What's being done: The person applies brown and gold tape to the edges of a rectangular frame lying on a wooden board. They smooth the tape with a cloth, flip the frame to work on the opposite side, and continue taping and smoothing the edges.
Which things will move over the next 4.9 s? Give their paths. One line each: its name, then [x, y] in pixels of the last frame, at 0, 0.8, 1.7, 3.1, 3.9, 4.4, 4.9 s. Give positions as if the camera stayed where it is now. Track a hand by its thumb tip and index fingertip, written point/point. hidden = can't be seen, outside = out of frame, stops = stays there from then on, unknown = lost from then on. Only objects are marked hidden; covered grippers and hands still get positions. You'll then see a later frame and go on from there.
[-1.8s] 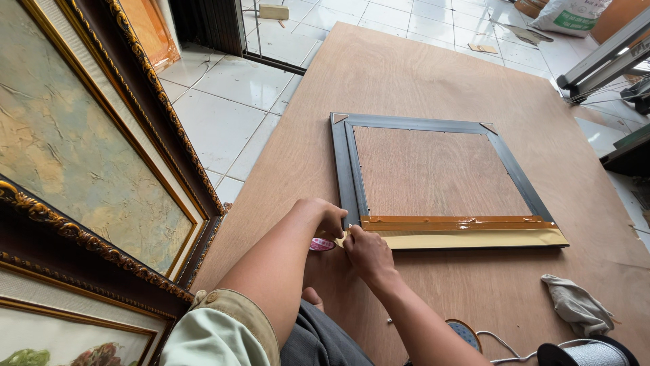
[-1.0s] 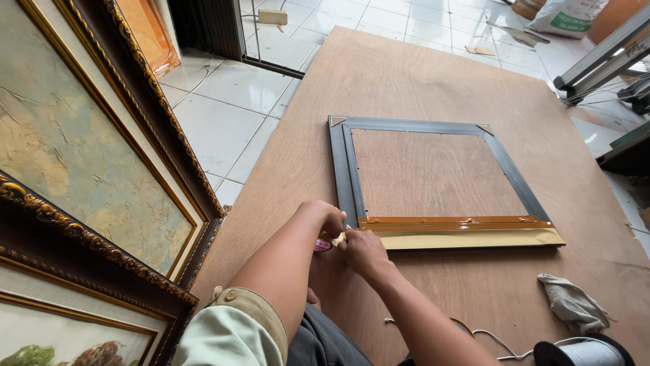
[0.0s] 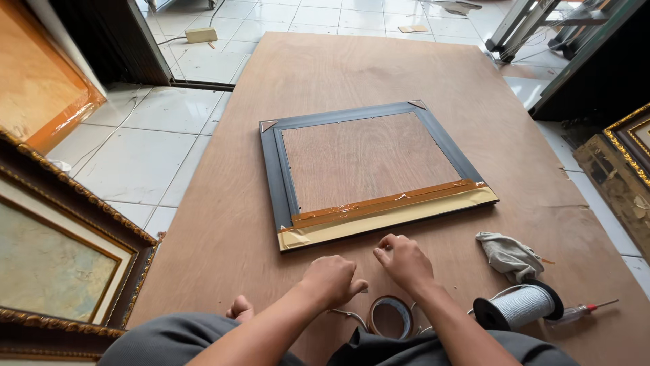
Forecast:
grey-white cloth: [511, 256] [418, 207] [370, 209] [299, 213] [433, 203] [467, 217] [491, 200]
left hand: [368, 286]/[347, 281] [283, 255]/[272, 240] [269, 239]/[261, 228] [265, 246]/[272, 222] [381, 215]/[365, 193] [384, 236]/[364, 198] [380, 239]/[365, 197]
right hand: [376, 250]/[381, 250] [413, 221]/[408, 213] [356, 230]/[356, 225] [302, 234]/[292, 227] [419, 221]/[415, 203] [434, 221]/[436, 204] [473, 213]/[472, 188]

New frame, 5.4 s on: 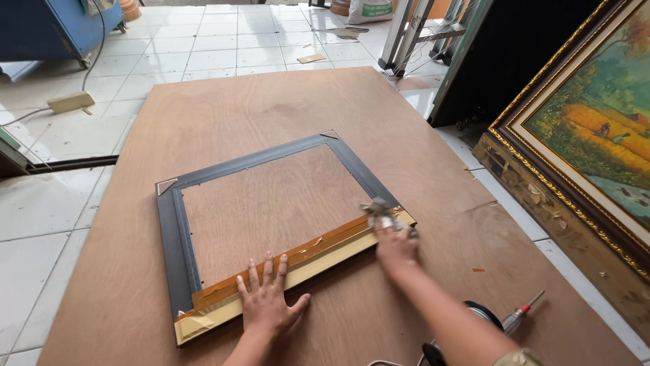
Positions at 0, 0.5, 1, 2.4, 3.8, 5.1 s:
dark rectangular picture frame: [277, 221] [273, 225] [271, 223] [272, 219] [260, 185] [182, 57]
grey-white cloth: [385, 216] [403, 230] [413, 222] [229, 297] [322, 347] [322, 347]
left hand: [310, 296]/[284, 256] [307, 300]/[280, 259] [304, 300]/[278, 258] [173, 353]/[183, 313] [88, 207]/[120, 242] [3, 188]/outside
right hand: [387, 242]/[377, 220] [384, 251]/[388, 228] [395, 244]/[408, 215] [229, 333]/[206, 316] [386, 147]/[390, 169] outside/[374, 11]

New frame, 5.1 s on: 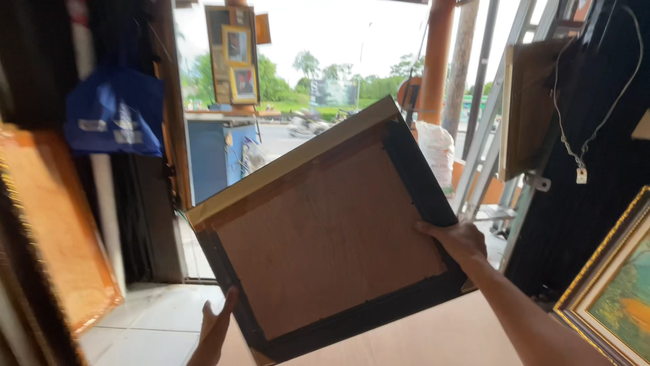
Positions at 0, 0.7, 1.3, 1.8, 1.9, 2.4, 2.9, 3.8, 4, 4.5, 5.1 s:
dark rectangular picture frame: [330, 234] outside outside outside stops
left hand: [234, 291]/[205, 303] outside outside outside outside outside outside outside outside outside outside
right hand: [416, 224]/[440, 229] outside outside outside outside outside outside outside outside outside outside

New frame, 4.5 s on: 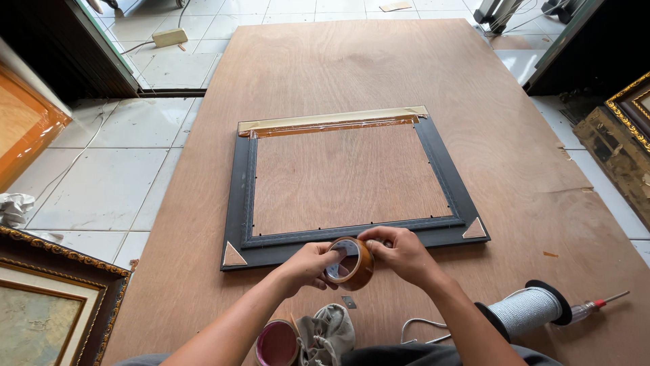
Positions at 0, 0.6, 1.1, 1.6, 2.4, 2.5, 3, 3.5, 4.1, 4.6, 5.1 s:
brown tape roll: [348, 263] [358, 242] [273, 228] [258, 232] [260, 238] [261, 238] [264, 239] [265, 239] [264, 239] [263, 239] hidden
left hand: [345, 253]/[344, 262] [376, 276]/[359, 231] [267, 241]/[268, 208] [273, 231]/[263, 220] [278, 234]/[265, 225] [278, 234]/[266, 224] [283, 235]/[268, 229] [281, 233]/[267, 226] [282, 233]/[266, 225] [279, 232]/[265, 223] [287, 229]/[276, 216]
right hand: [365, 245]/[356, 241] [378, 225]/[372, 231] [495, 195]/[493, 202] [466, 210]/[467, 215] [475, 203]/[471, 212] [471, 209]/[468, 220] [477, 208]/[472, 215] [469, 209]/[468, 220] [470, 218]/[489, 211] [463, 206]/[491, 197] [324, 277]/[326, 254]

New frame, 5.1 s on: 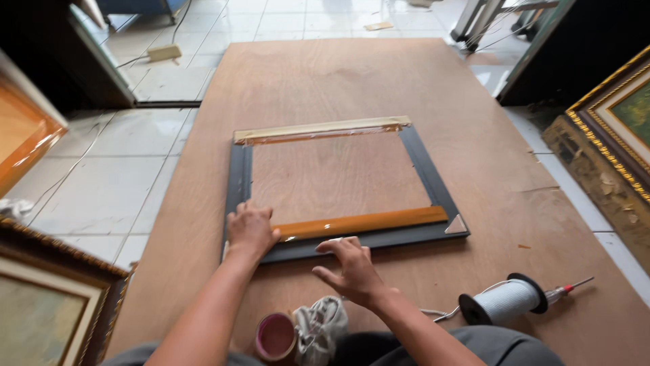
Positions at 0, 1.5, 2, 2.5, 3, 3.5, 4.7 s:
dark rectangular picture frame: [337, 186] [337, 186] [337, 186] [350, 180] stops
grey-white cloth: [321, 326] [383, 217] [395, 218] [413, 212] [383, 220] stops
brown tape roll: hidden hidden [254, 235] [287, 241] [235, 229] [212, 253] [216, 257]
left hand: [280, 230]/[269, 219] [276, 234]/[268, 222] [258, 212]/[223, 212] [290, 210]/[265, 227] [258, 212]/[237, 225] [239, 243]/[227, 231] [243, 243]/[237, 225]
right hand: [317, 272]/[318, 251] [383, 234]/[377, 228] [397, 231]/[385, 219] [410, 234]/[401, 214] [383, 232]/[370, 218] [383, 241]/[368, 218] [382, 239]/[368, 218]

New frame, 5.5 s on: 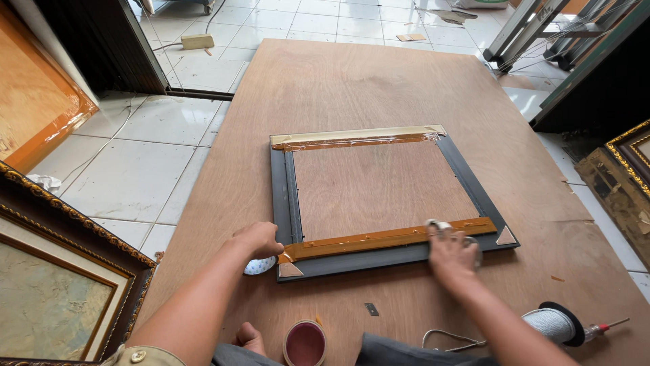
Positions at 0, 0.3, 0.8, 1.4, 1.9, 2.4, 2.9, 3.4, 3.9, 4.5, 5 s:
grey-white cloth: [443, 229] [384, 237] [472, 223] [351, 245] [356, 241] [439, 276] [434, 281] stops
small metal blade: hidden hidden hidden hidden hidden [392, 268] [374, 304] [319, 245] [312, 244] stops
left hand: [278, 248]/[275, 234] [280, 249]/[275, 237] [283, 246]/[276, 233] [282, 251]/[271, 242] [282, 251]/[278, 238] [360, 282]/[374, 274] [328, 263]/[341, 250] [282, 245]/[269, 238] [278, 246]/[276, 248] stops
right hand: [443, 249]/[431, 229] [381, 261]/[370, 238] [468, 242]/[461, 225] [341, 255]/[339, 253] [349, 251]/[347, 250] [384, 275]/[390, 266] [374, 313]/[375, 304] [318, 248]/[321, 254] [302, 250]/[311, 242] [295, 251]/[299, 244] [296, 252]/[299, 245]

